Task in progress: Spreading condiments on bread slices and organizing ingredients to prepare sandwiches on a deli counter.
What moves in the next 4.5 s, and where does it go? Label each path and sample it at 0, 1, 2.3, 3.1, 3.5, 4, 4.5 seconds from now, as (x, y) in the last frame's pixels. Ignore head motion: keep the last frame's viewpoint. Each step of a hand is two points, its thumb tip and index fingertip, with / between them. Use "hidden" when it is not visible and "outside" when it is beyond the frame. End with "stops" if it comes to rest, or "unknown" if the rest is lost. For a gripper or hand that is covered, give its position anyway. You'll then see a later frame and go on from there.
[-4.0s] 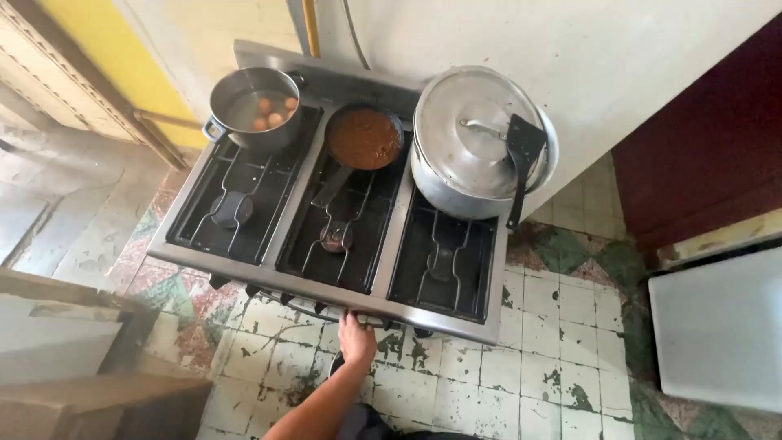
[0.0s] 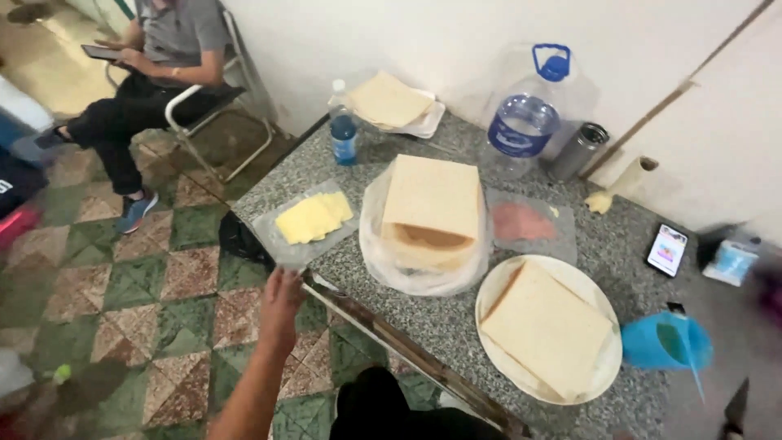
large square white bread slice: (433, 196) (437, 193) (469, 149) (523, 339) (548, 326) stops
left hand: (289, 278)/(280, 269) (417, 229)/(424, 231) (437, 148)/(449, 146) (491, 292)/(489, 291) (505, 297)/(502, 290) (508, 295)/(506, 291) (510, 297)/(509, 292)

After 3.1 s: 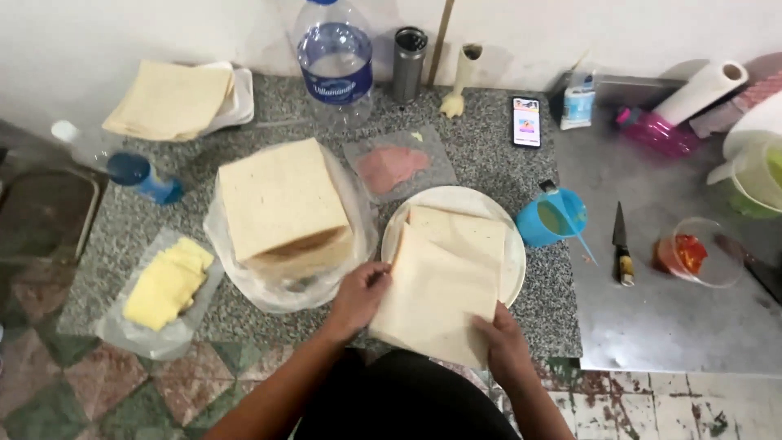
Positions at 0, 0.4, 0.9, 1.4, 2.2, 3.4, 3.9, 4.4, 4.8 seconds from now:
large square white bread slice: (437, 296) (457, 259) (458, 258) (460, 259) (461, 258) (453, 259) stops
left hand: (388, 272)/(388, 264) (409, 253)/(405, 244) (410, 253)/(408, 246) (412, 254)/(411, 246) (418, 258)/(409, 247) (318, 267)/(329, 230) (327, 312)/(335, 284) (368, 298)/(373, 279) (415, 284)/(407, 257)
right hand: (475, 316)/(474, 297) (494, 272)/(501, 252) (492, 279)/(510, 258) (500, 288)/(512, 270) (502, 296)/(510, 279) unknown

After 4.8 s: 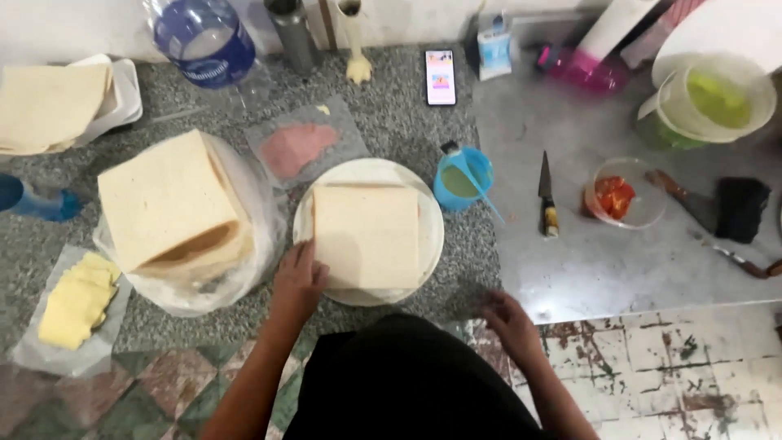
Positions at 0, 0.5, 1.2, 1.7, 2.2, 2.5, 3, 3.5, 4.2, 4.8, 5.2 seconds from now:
light blue pastry brush: (472, 180) (472, 180) (472, 180) (472, 180) (472, 180) (472, 180) (472, 180) (472, 180) (472, 180) (514, 155) (470, 166)
left hand: (323, 268)/(313, 241) (386, 290)/(394, 270) (391, 292)/(389, 284) (397, 291)/(387, 286) (352, 281)/(348, 268) (327, 261)/(314, 243) (325, 246)/(316, 226) (318, 247)/(317, 224) (358, 239)/(361, 216) (424, 235)/(427, 204) (468, 192)/(444, 157)
right hand: (483, 311)/(487, 295) (492, 307)/(490, 287) (502, 312)/(498, 297) (512, 297)/(510, 280) (507, 283)/(505, 266) (479, 288)/(473, 267) (418, 283)/(420, 252) (397, 282)/(410, 254) (487, 230)/(506, 209) (544, 157)/(540, 154) (468, 158)/(470, 158)

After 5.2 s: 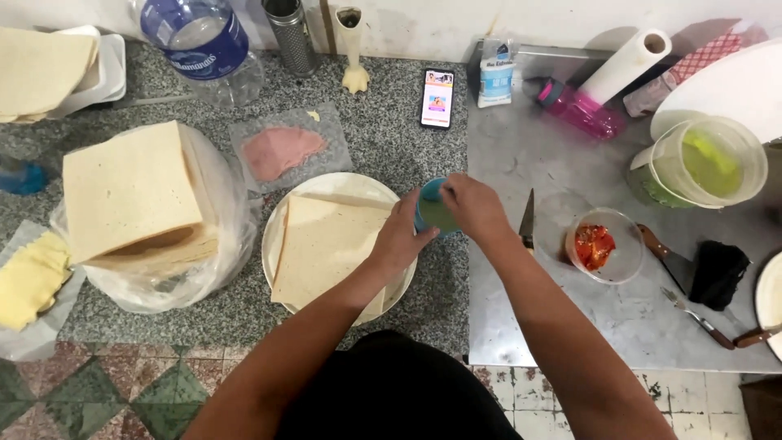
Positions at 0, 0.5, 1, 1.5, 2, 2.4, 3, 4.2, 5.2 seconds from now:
light blue pastry brush: (445, 198) (451, 196) (480, 193) (346, 216) (301, 247) (302, 270) (288, 273) (311, 206) (299, 219)
left hand: (435, 227)/(417, 187) (440, 218)/(421, 181) (349, 256)/(345, 231) (276, 297)/(272, 276) (279, 307)/(271, 272) (282, 307)/(272, 274) (281, 308)/(273, 273) stops
right hand: (444, 191)/(447, 190) (457, 182)/(455, 183) (515, 189)/(506, 189) (366, 204)/(353, 206) (321, 269)/(314, 253) (317, 301)/(315, 282) (307, 288)/(305, 280) (329, 211)/(327, 205) (318, 222)/(315, 220)

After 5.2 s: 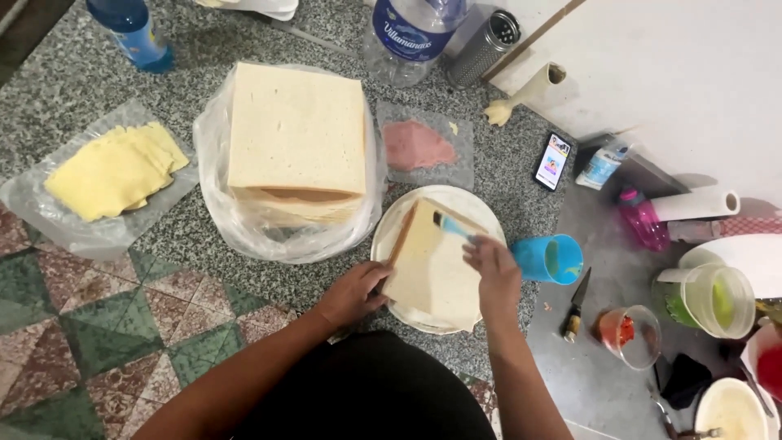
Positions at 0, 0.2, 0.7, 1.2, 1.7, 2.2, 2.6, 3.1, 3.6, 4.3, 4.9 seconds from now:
light blue pastry brush: (461, 231) (470, 232) (458, 246) (598, 276) (573, 260) (579, 270) (469, 273) (427, 268) (425, 269) (424, 306) (426, 292)
left hand: (387, 298)/(395, 268) (387, 298)/(394, 268) (387, 297)/(393, 266) (388, 299)/(390, 266) (397, 297)/(394, 271) (391, 297)/(382, 275) (388, 295)/(385, 278) (384, 293)/(382, 279) (382, 290)/(378, 280) (382, 285)/(379, 274) (386, 286)/(384, 272)
right hand: (488, 244)/(474, 238) (498, 245)/(491, 238) (487, 274)/(471, 256) (611, 288)/(613, 282) (584, 255)/(577, 253) (616, 280)/(601, 274) (489, 269)/(485, 265) (442, 290)/(435, 276) (443, 293)/(434, 277) (454, 325)/(437, 315) (431, 295)/(428, 290)

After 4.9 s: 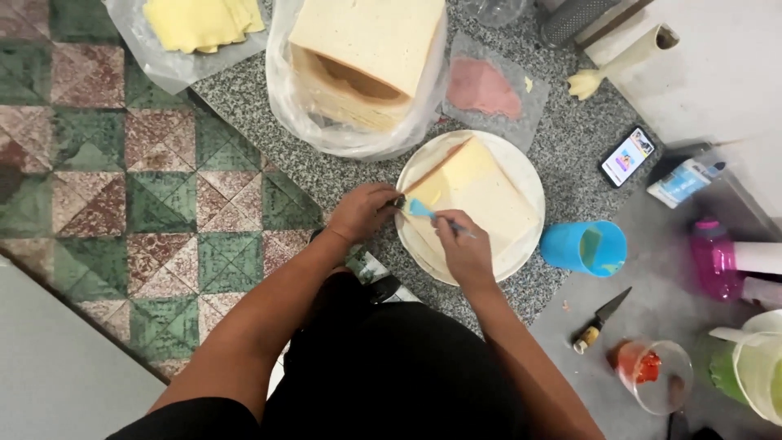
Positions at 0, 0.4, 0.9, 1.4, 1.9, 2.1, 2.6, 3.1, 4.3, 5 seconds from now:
light blue pastry brush: (433, 216) (447, 219) (446, 232) (453, 218) (432, 220) (443, 210) (454, 204) (442, 235) (657, 271) (616, 256)
right hand: (436, 220)/(435, 215) (450, 230)/(453, 230) (454, 236)/(455, 235) (461, 227)/(464, 225) (437, 224)/(436, 220) (456, 214)/(452, 213) (466, 228)/(463, 216) (465, 254)/(453, 245) (670, 279)/(666, 272) (636, 264)/(630, 260)

